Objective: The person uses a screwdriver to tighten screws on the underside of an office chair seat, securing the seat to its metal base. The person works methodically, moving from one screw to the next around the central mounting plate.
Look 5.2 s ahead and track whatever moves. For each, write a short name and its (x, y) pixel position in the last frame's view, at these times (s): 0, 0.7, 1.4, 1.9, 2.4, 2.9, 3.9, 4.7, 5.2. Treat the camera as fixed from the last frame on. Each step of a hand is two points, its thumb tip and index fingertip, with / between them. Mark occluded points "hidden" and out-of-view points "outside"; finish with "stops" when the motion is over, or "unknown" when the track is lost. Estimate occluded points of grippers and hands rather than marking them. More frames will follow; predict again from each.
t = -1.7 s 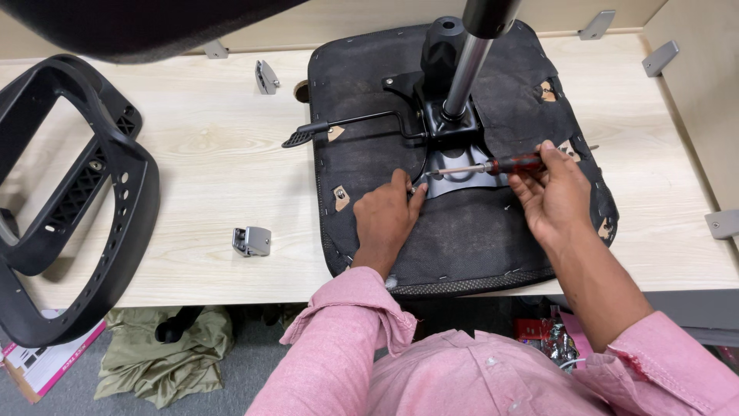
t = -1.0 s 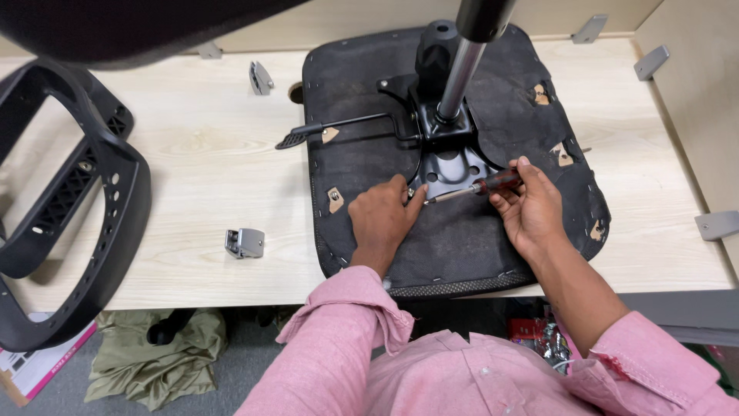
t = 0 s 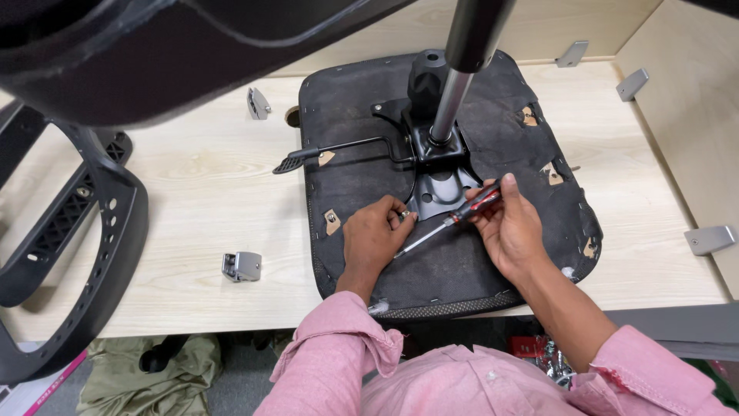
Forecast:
red and black screwdriver: (457, 216) (435, 217) (423, 236) (481, 241) (521, 209) (556, 233) (544, 234) (513, 195) (511, 135)
right hand: (512, 174)/(486, 184) (461, 182)/(459, 174) (437, 214)/(433, 201) (482, 194)/(469, 196) (496, 225)/(511, 216) (524, 209)/(530, 202) (524, 193)/(520, 188) (475, 169)/(485, 163) (482, 117)/(494, 144)

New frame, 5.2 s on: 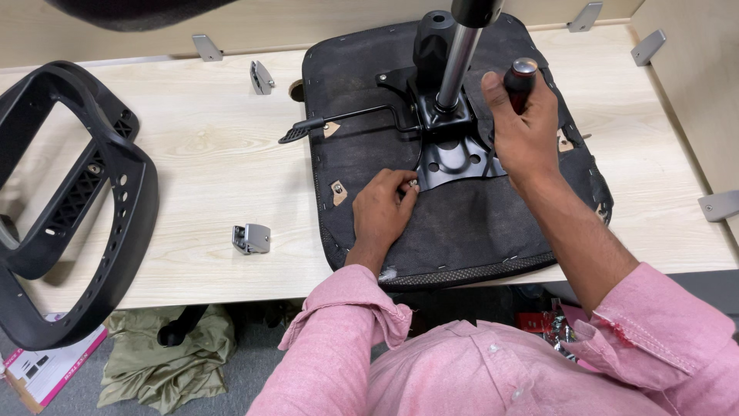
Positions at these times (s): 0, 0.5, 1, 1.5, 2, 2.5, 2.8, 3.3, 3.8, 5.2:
red and black screwdriver: (517, 95) (481, 118) (457, 137) (458, 143) (454, 142) (430, 142) (425, 135) stops
right hand: (488, 76)/(500, 106) (447, 122)/(470, 111) (454, 128)/(481, 86) (451, 135)/(475, 88) (444, 137)/(466, 85) (426, 134)/(428, 90) (426, 129)/(423, 77) (436, 128)/(426, 80) (415, 135)/(412, 95) (415, 140)/(411, 76)

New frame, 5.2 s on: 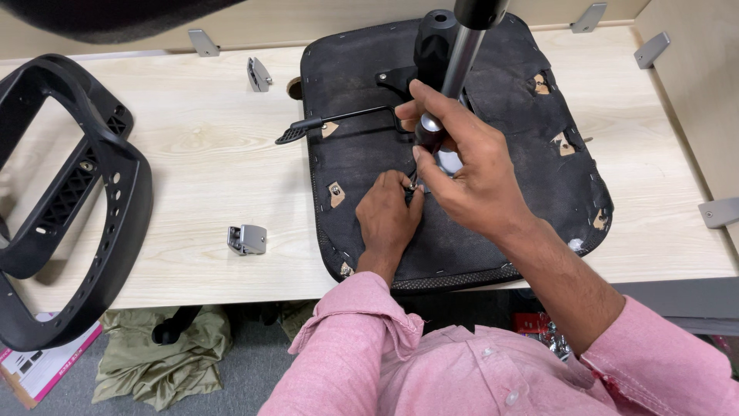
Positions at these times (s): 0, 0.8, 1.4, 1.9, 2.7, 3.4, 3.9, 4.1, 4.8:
right hand: (414, 150)/(412, 85) (399, 155)/(401, 111) (420, 136)/(425, 85) (424, 137)/(417, 82) (427, 136)/(424, 86) (427, 132)/(417, 104) (412, 130)/(410, 103) (430, 131)/(424, 98) (435, 130)/(431, 99)

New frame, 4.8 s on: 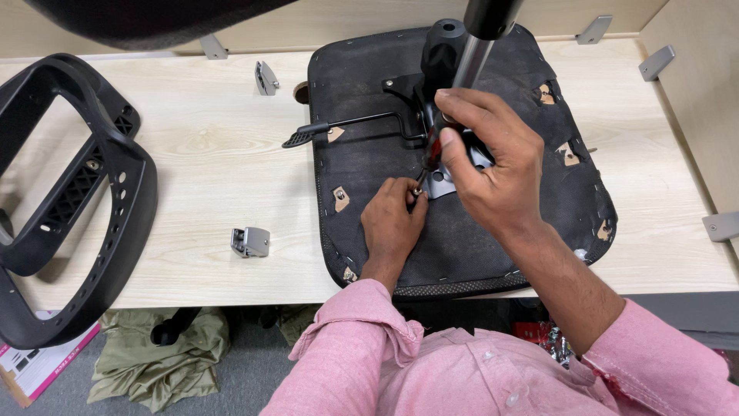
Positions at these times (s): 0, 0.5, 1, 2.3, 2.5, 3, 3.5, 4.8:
red and black screwdriver: (435, 148) (431, 143) (436, 145) (437, 146) (440, 148) (444, 148) (497, 161) (513, 173)
left hand: (422, 196)/(415, 192) (422, 195)/(414, 191) (422, 196)/(415, 192) (421, 197)/(415, 192) (421, 197)/(414, 191) (419, 195)/(415, 183) (427, 189)/(408, 193) (427, 195)/(425, 180)
right hand: (445, 135)/(441, 104) (425, 144)/(428, 108) (444, 134)/(447, 104) (444, 125)/(441, 89) (442, 124)/(446, 88) (449, 124)/(448, 95) (544, 131)/(547, 118) (564, 165)/(549, 170)

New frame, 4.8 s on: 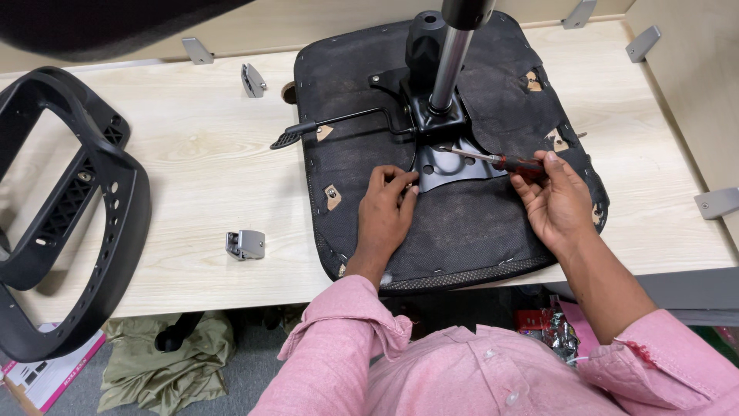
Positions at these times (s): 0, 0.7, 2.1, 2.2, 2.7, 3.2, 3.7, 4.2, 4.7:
red and black screwdriver: (501, 163) (503, 167) (501, 169) (501, 168) (500, 170) (495, 172) (491, 176) (493, 170) (502, 159)
small silver screw: (410, 185) hidden (403, 179) (405, 181) (402, 182) (399, 181) (397, 181) (404, 181) (425, 191)
left hand: (416, 189)/(414, 175) (412, 183)/(421, 169) (425, 175)/(404, 177) (426, 176)/(411, 177) (419, 176)/(403, 186) (423, 192)/(414, 179) (417, 174)/(395, 187) (410, 179)/(399, 171) (427, 177)/(414, 179)
right hand: (551, 153)/(537, 158) (549, 156)/(536, 158) (549, 156)/(532, 159) (548, 157)/(532, 159) (549, 158)/(533, 159) (548, 159)/(533, 160) (544, 163)/(527, 164) (545, 160)/(533, 167) (508, 179)/(499, 171)

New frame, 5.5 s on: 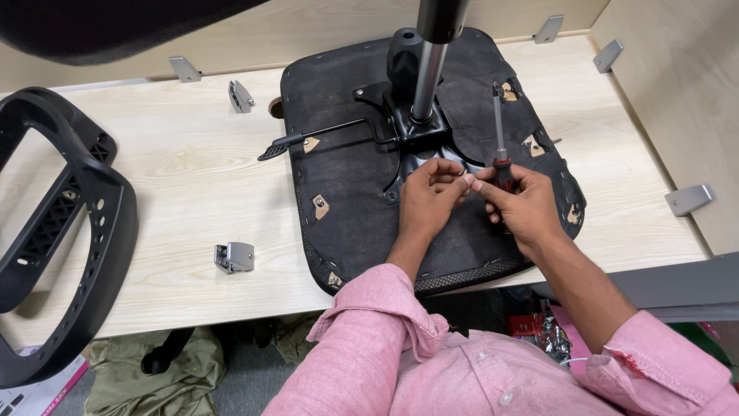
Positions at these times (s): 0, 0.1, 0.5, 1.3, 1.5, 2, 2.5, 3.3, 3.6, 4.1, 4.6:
red and black screwdriver: (501, 153) (522, 140) (591, 109) (570, 127) (572, 127) (575, 114) (502, 147) (486, 59) (485, 55) (482, 56) (412, 107)
small silver screw: (466, 174) (488, 162) (559, 126) hidden hidden hidden hidden hidden hidden hidden hidden
left hand: (469, 176)/(460, 170) (461, 179)/(446, 157) (417, 191)/(408, 170) (417, 198)/(413, 180) (417, 198)/(413, 180) (387, 188)/(381, 176) (403, 196)/(387, 169) (401, 198)/(396, 178) (401, 199)/(394, 178) (401, 200)/(389, 175) (398, 182)/(381, 165)
right hand: (474, 184)/(476, 180) (493, 173)/(498, 168) (565, 135)/(570, 131) (557, 152)/(567, 147) (560, 152)/(568, 148) (562, 141)/(576, 125) (513, 154)/(529, 136) (499, 43)/(514, 30) (494, 39)/(511, 24) (486, 36)/(509, 24) (406, 93)/(412, 62)

